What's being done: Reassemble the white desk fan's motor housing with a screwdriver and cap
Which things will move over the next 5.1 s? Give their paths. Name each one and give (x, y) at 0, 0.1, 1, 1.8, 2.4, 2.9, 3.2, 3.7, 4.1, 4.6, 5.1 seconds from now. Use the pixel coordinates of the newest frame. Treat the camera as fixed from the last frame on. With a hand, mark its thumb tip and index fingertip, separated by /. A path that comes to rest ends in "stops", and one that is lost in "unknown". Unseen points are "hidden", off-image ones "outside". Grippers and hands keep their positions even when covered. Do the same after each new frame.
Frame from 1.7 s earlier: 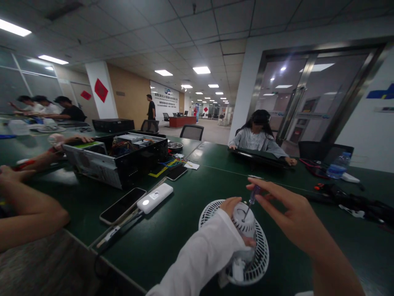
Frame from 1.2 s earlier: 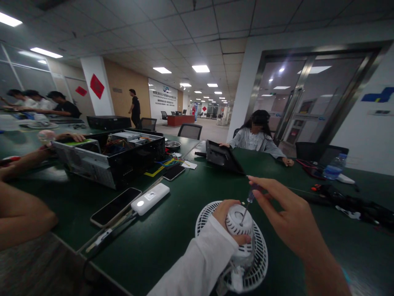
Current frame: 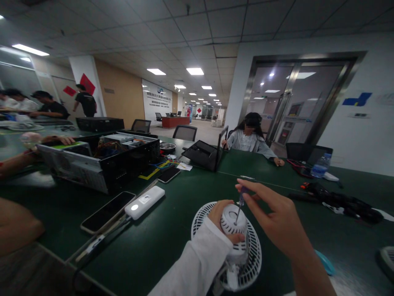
purple-handled screwdriver: (241, 204) (241, 204) (242, 204) (225, 203) (221, 200) (222, 199) (225, 196) (226, 198) (225, 195) (225, 198) (226, 195)
left hand: (244, 240)/(231, 203) (243, 240)/(232, 203) (244, 241)/(232, 202) (226, 226)/(217, 195) stops
right hand: (243, 194)/(235, 181) (242, 193)/(236, 184) (244, 193)/(237, 179) (231, 197)/(226, 180) (223, 192)/(219, 177) (221, 188)/(218, 177) (224, 188)/(220, 177) (227, 187)/(223, 182) (229, 187)/(222, 175) stops

